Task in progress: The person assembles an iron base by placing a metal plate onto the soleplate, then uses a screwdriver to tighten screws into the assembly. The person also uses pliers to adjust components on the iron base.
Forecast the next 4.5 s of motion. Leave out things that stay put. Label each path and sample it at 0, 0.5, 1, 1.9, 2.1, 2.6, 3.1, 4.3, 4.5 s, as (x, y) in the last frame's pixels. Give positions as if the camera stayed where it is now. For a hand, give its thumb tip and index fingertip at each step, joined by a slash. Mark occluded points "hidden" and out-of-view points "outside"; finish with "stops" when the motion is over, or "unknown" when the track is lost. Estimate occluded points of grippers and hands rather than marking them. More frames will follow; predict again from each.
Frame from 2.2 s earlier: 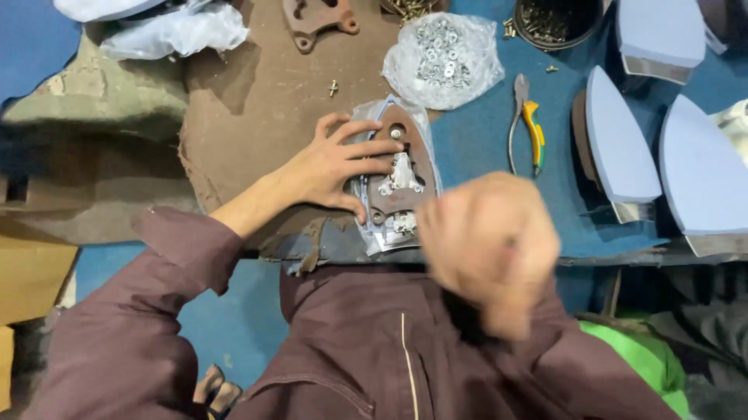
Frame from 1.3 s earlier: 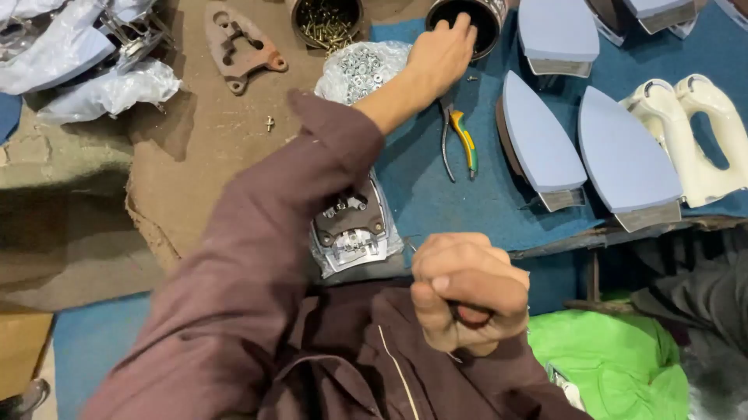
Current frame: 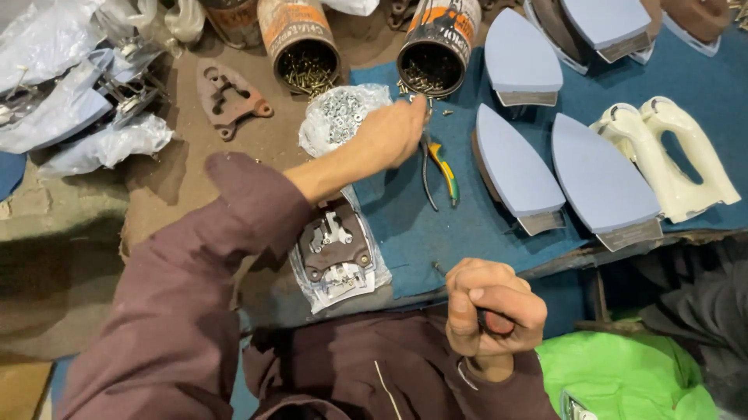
black screwdriver with red cap: (482, 310) (479, 310) (516, 259) (442, 286) (426, 303) (357, 341) (287, 264) (223, 266) (238, 293)
iron soleplate assembly with brown metal plate in plastic wrap: (333, 239) (333, 239) (333, 239) (333, 239) (333, 239) (333, 239) (333, 239) (333, 239) (322, 227)
handful of brass screws: (421, 111) (402, 162) (388, 161) stops
single brass screw: hidden (400, 212) (377, 233) (312, 293) (306, 305) (311, 276) hidden hidden hidden
left hand: (424, 114)/(415, 117) (402, 175)/(398, 151) (400, 208)/(403, 205) (311, 298)/(319, 287) (317, 308)/(325, 295) (308, 285)/(319, 285) (222, 286)/(207, 254) (186, 255)/(273, 280) (304, 271)/(330, 248)
right hand: (460, 295)/(484, 297) (462, 294)/(478, 302) (452, 255)/(461, 256) (384, 297)/(410, 285) (371, 313)/(394, 301) (296, 301)/(306, 307) (308, 278)/(300, 280) (354, 283)/(325, 184) (247, 383)/(276, 319)

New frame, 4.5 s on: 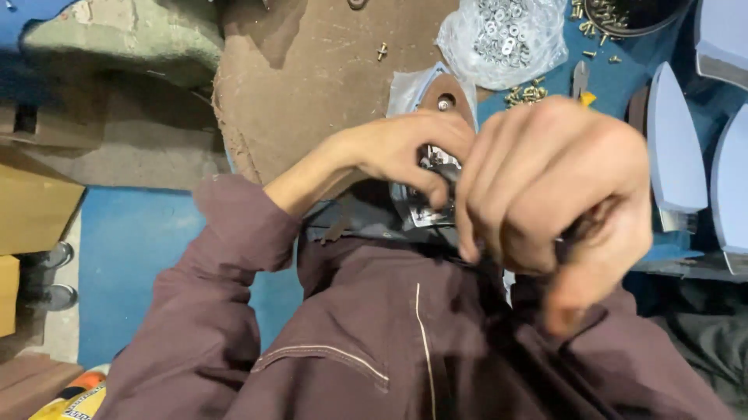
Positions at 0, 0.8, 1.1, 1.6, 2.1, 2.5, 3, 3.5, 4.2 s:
black screwdriver with red cap: (514, 216) (563, 171) (546, 190) (535, 149) (555, 177) (571, 199) (537, 186) (545, 266) (521, 135)
iron soleplate assembly with brown metal plate in plastic wrap: (438, 149) (448, 137) (449, 147) (453, 141) (450, 141) (446, 144) (452, 146) (443, 145) (451, 135)
single brass screw: hidden hidden (459, 158) (460, 160) (462, 163) (463, 165) (462, 200) (462, 157) (461, 104)
left hand: (451, 195)/(473, 178) (443, 190)/(444, 154) (443, 198)/(440, 163) (445, 190)/(443, 164) (444, 181)/(440, 168) (444, 200)/(441, 167) (449, 207)/(453, 174) (482, 229)/(487, 211) (449, 189)/(442, 163)
right hand: (561, 330)/(540, 257) (557, 239)/(540, 205) (545, 155)/(553, 178) (485, 188)/(526, 164) (498, 234)/(502, 227) (627, 290)/(589, 266) (595, 224)/(602, 148) (564, 334)/(560, 264) (553, 168)/(559, 178)

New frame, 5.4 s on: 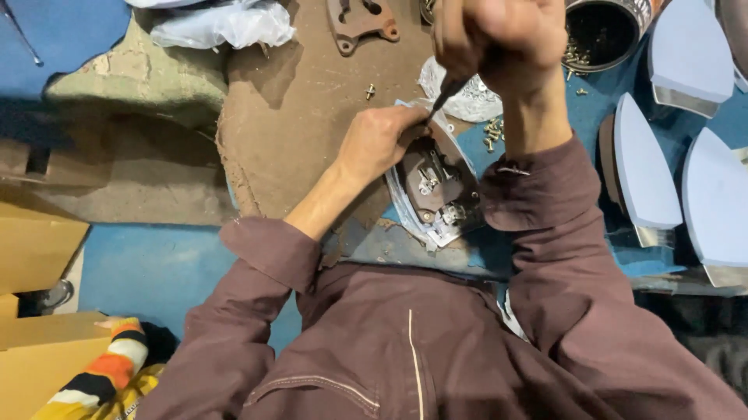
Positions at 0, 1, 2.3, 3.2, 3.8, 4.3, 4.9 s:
black screwdriver with red cap: (456, 77) (485, 73) (526, 229) (503, 204) (525, 185) (604, 152) (599, 150)
single brass screw: (427, 217) (409, 193) (429, 279) (417, 207) (459, 128) hidden hidden
left hand: (417, 131)/(429, 114) (409, 223)/(418, 171) (429, 221)/(422, 213) (426, 216)/(421, 183) (432, 226)/(425, 179) (491, 199)/(505, 190) (484, 197)/(490, 189)
right hand: (486, 50)/(490, 59) (499, 106)/(484, 89) (573, 209)/(569, 219) (560, 271)/(538, 235) (512, 168)/(544, 188) (664, 83)/(664, 93) (676, 120)/(648, 120)

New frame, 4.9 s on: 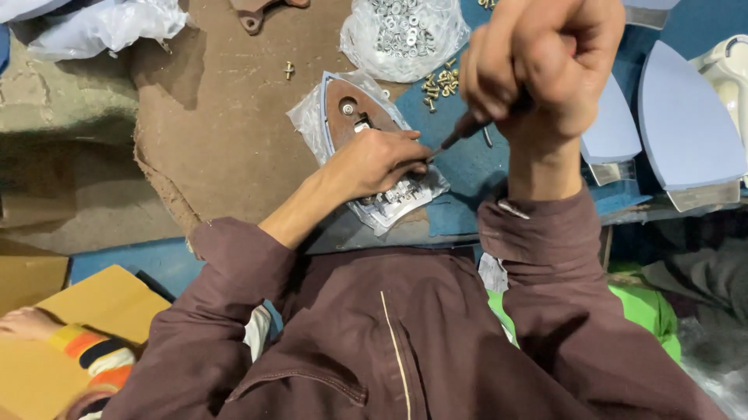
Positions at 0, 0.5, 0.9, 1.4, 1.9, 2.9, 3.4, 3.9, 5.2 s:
black screwdriver with red cap: (485, 112) (481, 145) (507, 133) (482, 141) (420, 222) (368, 202) (467, 201) hidden (482, 133)
single brass screw: hidden (373, 201) (374, 198) (375, 202) (334, 249) hidden hidden hidden hidden
left hand: (426, 168)/(432, 158) (394, 146)/(404, 128) (397, 145)/(405, 128) (393, 144)/(401, 122) (372, 210)/(368, 201) (371, 204)/(364, 164) (418, 190)/(435, 173) (427, 170)/(434, 162) (383, 145)/(391, 116)
right hand: (551, 64)/(534, 65) (469, 209)/(481, 183) (532, 187)/(524, 164) (455, 103)/(490, 101) (413, 189)/(451, 192) (323, 208)/(375, 209) (491, 141)/(517, 109) unknown

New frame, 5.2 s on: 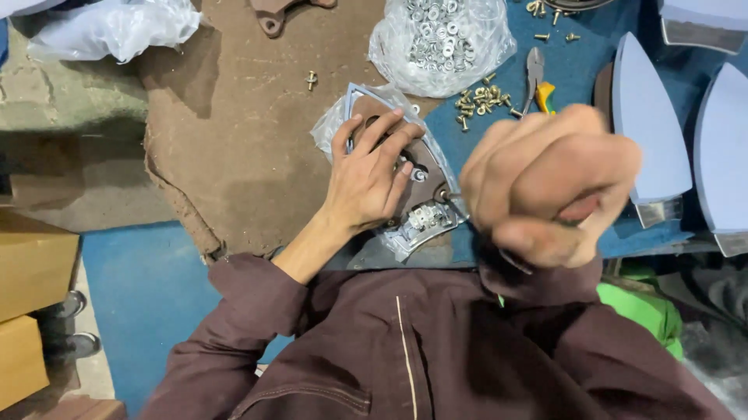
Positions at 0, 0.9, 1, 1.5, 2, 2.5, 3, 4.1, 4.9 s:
black screwdriver with red cap: (543, 208) (362, 111) (365, 95) (404, 75) outside (437, 105) (603, 227) (544, 178) (517, 156)
iron soleplate assembly with brown metal plate in plastic wrap: (400, 169) (397, 174) (399, 175) (395, 163) (390, 158) (398, 184) (405, 177) (394, 195) (385, 198)
single brass screw: hidden (393, 222) (395, 222) (392, 218) (390, 214) (394, 229) (400, 218) (371, 234) hidden
left hand: (407, 162)/(417, 129) (382, 114)/(392, 100) (381, 110)/(390, 97) (397, 225)/(374, 138) (399, 231)/(383, 155) (383, 217)/(351, 141) (378, 129)/(375, 134) (382, 187)/(356, 125) (405, 250)/(414, 248)
right hand: (495, 226)/(532, 224) (410, 36)/(444, 38) (396, 45)/(430, 45) (525, 138)/(455, 97) outside (452, 10)/outside (734, 197)/(735, 196) (536, 204)/(546, 163) (507, 182)/(524, 148)

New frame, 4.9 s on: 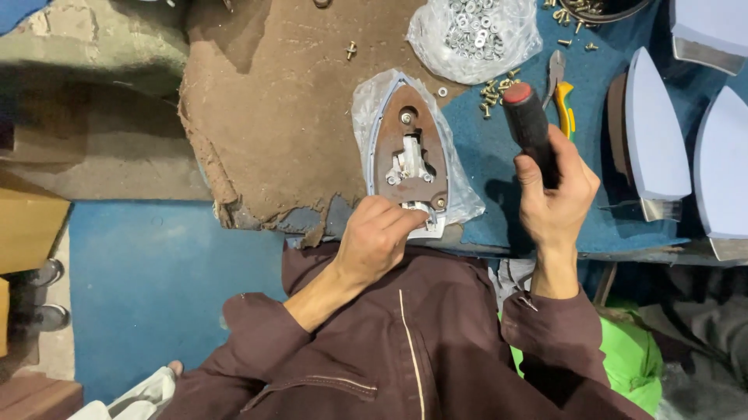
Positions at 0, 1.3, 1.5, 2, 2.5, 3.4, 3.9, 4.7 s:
black screwdriver with red cap: (532, 134) (600, 220) (595, 212) (582, 214) (564, 201) (604, 175) (596, 182) (585, 150)
iron soleplate assembly with brown metal plate in plastic wrap: (408, 156) (417, 157) (417, 155) (416, 153) (419, 150) (443, 144) (455, 152) (455, 152)
left hand: (414, 220)/(423, 220) (434, 197)/(434, 190) (446, 197)/(445, 189) (453, 196)/(440, 192) (456, 205)/(474, 173) (497, 180)/(515, 172) (522, 184)/(514, 174) (524, 186)/(536, 153)
right hand: (520, 156)/(538, 130) (579, 236)/(567, 185) (571, 231)/(559, 181) (558, 230)/(546, 179) (587, 171)/(604, 177) (636, 140)/(695, 139) (657, 137)/(701, 135) (577, 162)/outside

